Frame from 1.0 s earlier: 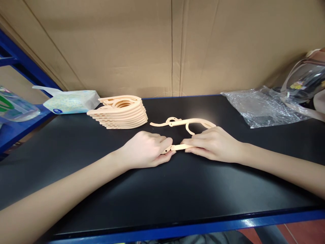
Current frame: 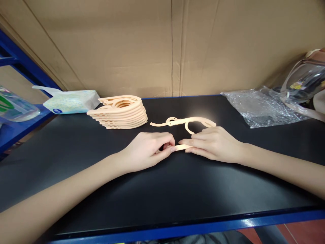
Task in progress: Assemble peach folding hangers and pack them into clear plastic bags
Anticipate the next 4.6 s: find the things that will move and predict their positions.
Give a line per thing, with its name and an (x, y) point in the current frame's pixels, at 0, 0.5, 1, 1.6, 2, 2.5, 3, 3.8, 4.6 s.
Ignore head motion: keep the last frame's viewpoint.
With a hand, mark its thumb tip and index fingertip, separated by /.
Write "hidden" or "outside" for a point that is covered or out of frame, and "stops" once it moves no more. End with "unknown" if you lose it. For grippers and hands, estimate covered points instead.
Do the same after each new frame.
peach folding hanger: (197, 132) (189, 134) (191, 133) (193, 132) (193, 133) (192, 135) (192, 136) (187, 135) (185, 150)
left hand: (174, 149)/(170, 152) (173, 148)/(170, 153) (171, 146)/(170, 148) (165, 138)/(173, 143) (166, 138)/(172, 140) (173, 153)/(173, 143) (170, 153)/(175, 150) (169, 141)/(173, 136) (176, 146)/(167, 138)
right hand: (189, 148)/(181, 144) (192, 140)/(189, 140) (193, 127)/(190, 130) (195, 124)/(189, 125) (195, 125)/(189, 123) (195, 123)/(188, 122) (196, 123)/(193, 122) (195, 131)/(191, 126) (191, 155)/(188, 149)

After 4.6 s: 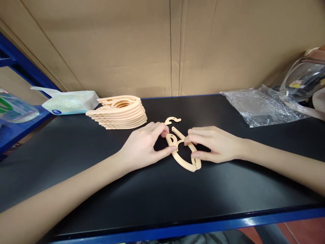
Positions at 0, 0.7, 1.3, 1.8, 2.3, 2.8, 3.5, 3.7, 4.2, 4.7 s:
peach folding hanger: (184, 150) (172, 149) (166, 146) (164, 141) (166, 142) (168, 138) (171, 136) stops
small peach hanger hook piece: (169, 120) (180, 122) (190, 118) (189, 130) (193, 131) (195, 132) (193, 131) (193, 133) (193, 131) (193, 134)
left hand: (176, 146)/(167, 138) (168, 140)/(175, 138) (167, 139)/(173, 140) (162, 133)/(166, 138) (167, 139)/(171, 138) (174, 145)/(168, 146) (176, 143)/(168, 145) (176, 144)/(169, 146) (176, 144)/(169, 146) (176, 145)/(174, 146)
right hand: (191, 155)/(188, 149) (191, 129)/(187, 126) (193, 126)/(191, 127) (187, 142)/(189, 138) (189, 132)/(190, 131) (193, 131)/(193, 134) (190, 133)/(190, 137) (186, 138)/(192, 140) (182, 140)/(193, 135) (184, 140)/(194, 144)

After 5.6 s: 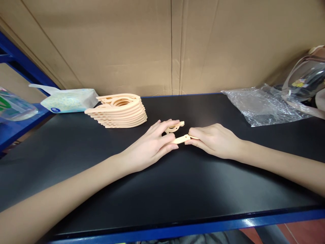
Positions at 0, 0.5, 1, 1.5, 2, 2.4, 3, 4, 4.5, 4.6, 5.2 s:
peach folding hanger: (175, 137) (176, 138) (167, 144) (167, 144) (166, 144) (166, 151) (170, 146) (177, 138) (183, 138) (182, 137) (176, 138)
small peach hanger hook piece: (193, 138) (194, 141) (197, 148) (196, 147) (194, 139) (181, 149) (179, 148) (189, 128) (183, 124) (179, 125) (166, 133)
left hand: (176, 146)/(173, 148) (176, 146)/(174, 148) (167, 137)/(171, 131) (167, 134)/(169, 130) (166, 134)/(166, 129) (167, 134)/(168, 129) (168, 134)/(169, 130) (161, 133)/(173, 127) (171, 142)/(175, 126) (173, 145)/(176, 126) (175, 151)/(176, 123)
right hand: (187, 141)/(198, 143) (187, 143)/(196, 141) (198, 148)/(198, 152) (197, 148)/(195, 151) (189, 133)/(196, 132) (191, 179)/(182, 151) (195, 156)/(177, 147) (191, 131)/(188, 130) (187, 136)/(187, 130) (186, 140)/(185, 131) (186, 147)/(182, 126)

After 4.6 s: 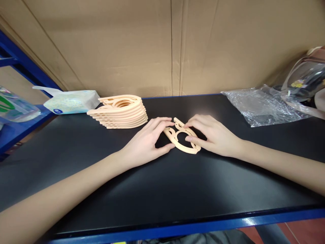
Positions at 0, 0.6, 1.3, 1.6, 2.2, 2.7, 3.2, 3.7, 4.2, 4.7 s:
peach folding hanger: (183, 137) (177, 138) (176, 131) (176, 131) (177, 132) (166, 106) (100, 81) (114, 95) (117, 98) (117, 100)
small peach hanger hook piece: (180, 125) (166, 132) hidden hidden hidden hidden hidden hidden hidden hidden
left hand: (174, 145)/(176, 126) (176, 151)/(176, 123) (176, 148)/(176, 118) (175, 146)/(177, 118) (174, 145)/(178, 120) (163, 126)/(161, 92) (95, 103)/(95, 72) (106, 107)/(111, 83) (108, 110)/(114, 87) (102, 117)/(107, 85)
right hand: (186, 140)/(185, 131) (187, 146)/(182, 126) (192, 128)/(197, 136) (191, 127)/(191, 136) (191, 129)/(199, 137) (204, 107)/(191, 126) (197, 114)/(190, 132) (194, 118)/(190, 134) stops

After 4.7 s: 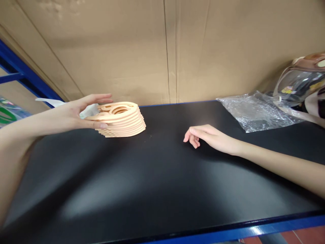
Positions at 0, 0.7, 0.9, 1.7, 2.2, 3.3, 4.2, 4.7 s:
clear plastic bag: (257, 113) (257, 113) (257, 113) (257, 113) (257, 113) (257, 113) (201, 137) (195, 144)
left hand: (102, 128)/(107, 97) (103, 126)/(110, 99) (107, 124)/(105, 87) (172, 158)/(171, 133) (171, 156)/(170, 133) unknown

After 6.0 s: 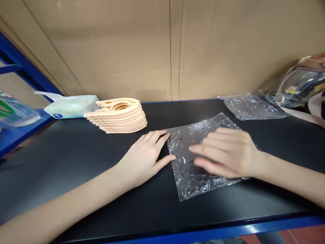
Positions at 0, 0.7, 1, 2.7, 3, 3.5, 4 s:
peach folding hanger: (116, 106) (116, 106) (116, 106) (116, 106) (116, 106) (116, 104) (179, 136)
clear plastic bag: (206, 156) (204, 151) (198, 150) (183, 149) stops
left hand: (174, 156)/(169, 136) (162, 181)/(161, 131) (160, 182)/(157, 131) (115, 112)/(106, 73) (111, 118)/(107, 92) (112, 112)/(104, 83) (178, 156)/(173, 123)
right hand: (194, 162)/(194, 151) (212, 135)/(225, 144) (200, 153)/(185, 141) (214, 157)/(195, 130) (210, 155)/(194, 135) (210, 141)/(201, 134) (198, 139)/(202, 143)

